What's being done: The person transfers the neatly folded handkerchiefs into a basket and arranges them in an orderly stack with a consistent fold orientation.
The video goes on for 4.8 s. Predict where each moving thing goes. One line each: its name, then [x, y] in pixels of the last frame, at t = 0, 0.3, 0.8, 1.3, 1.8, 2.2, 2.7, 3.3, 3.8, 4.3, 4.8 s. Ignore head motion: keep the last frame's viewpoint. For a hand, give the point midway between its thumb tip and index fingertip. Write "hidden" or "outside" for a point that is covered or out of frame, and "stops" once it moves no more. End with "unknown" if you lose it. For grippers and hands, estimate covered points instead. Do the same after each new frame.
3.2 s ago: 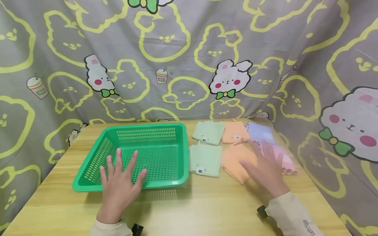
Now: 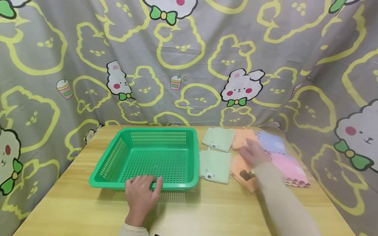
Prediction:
folded orange handkerchief: [243, 138] [244, 136] [244, 136] [245, 135] [246, 135] [249, 136] [249, 136] [251, 134] [251, 132] [250, 130] [250, 128]
right hand: [245, 145] [244, 142] [243, 143] [247, 135] [247, 131] [253, 134] [261, 135] [260, 132] [259, 129] [259, 126] [258, 124]

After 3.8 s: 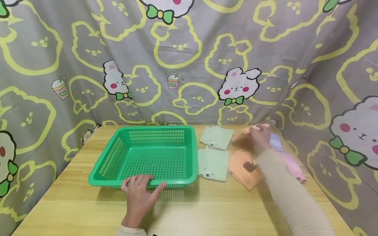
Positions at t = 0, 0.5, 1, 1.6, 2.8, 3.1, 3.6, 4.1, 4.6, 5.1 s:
folded orange handkerchief: [248, 130] [248, 129] [247, 126] [246, 125] [241, 122] [238, 123] [236, 123] [234, 123] [229, 123] [227, 122]
right hand: [256, 127] [256, 124] [255, 122] [254, 120] [246, 117] [244, 117] [242, 119] [239, 118] [236, 117] [233, 117]

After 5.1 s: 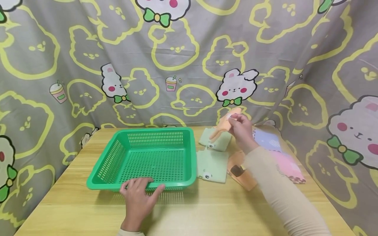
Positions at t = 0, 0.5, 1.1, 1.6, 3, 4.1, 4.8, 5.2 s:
folded orange handkerchief: [224, 123] [221, 124] [218, 124] [215, 123] [206, 122] [198, 124] [192, 128] [189, 130]
right hand: [231, 118] [227, 118] [224, 118] [221, 116] [212, 114] [203, 118] [197, 122] [194, 124]

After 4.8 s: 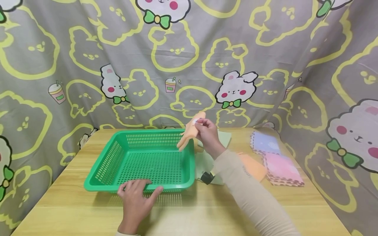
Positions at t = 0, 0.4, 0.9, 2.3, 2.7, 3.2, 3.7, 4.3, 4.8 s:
folded orange handkerchief: [191, 130] [189, 132] [187, 134] [181, 137] [181, 139] [179, 140] [177, 141] [173, 143] [169, 145]
right hand: [196, 123] [193, 125] [191, 127] [185, 129] [185, 130] [182, 132] [180, 132] [175, 133] [172, 135]

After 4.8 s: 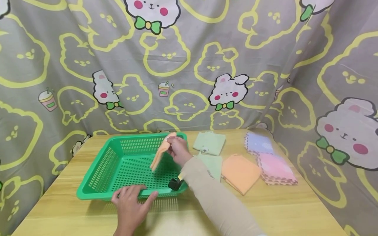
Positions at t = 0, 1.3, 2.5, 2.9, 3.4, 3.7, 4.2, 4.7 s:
folded orange handkerchief: [163, 148] [154, 164] [159, 168] [160, 169] stops
right hand: [166, 139] [161, 151] [162, 158] [162, 157] [163, 154] [164, 153] [163, 153] [176, 144]

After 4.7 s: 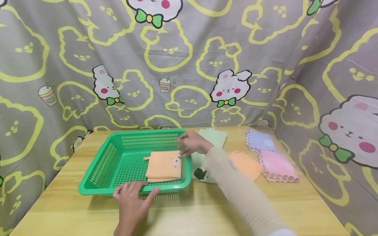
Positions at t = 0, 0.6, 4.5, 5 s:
right hand: [177, 141] [203, 132] unknown

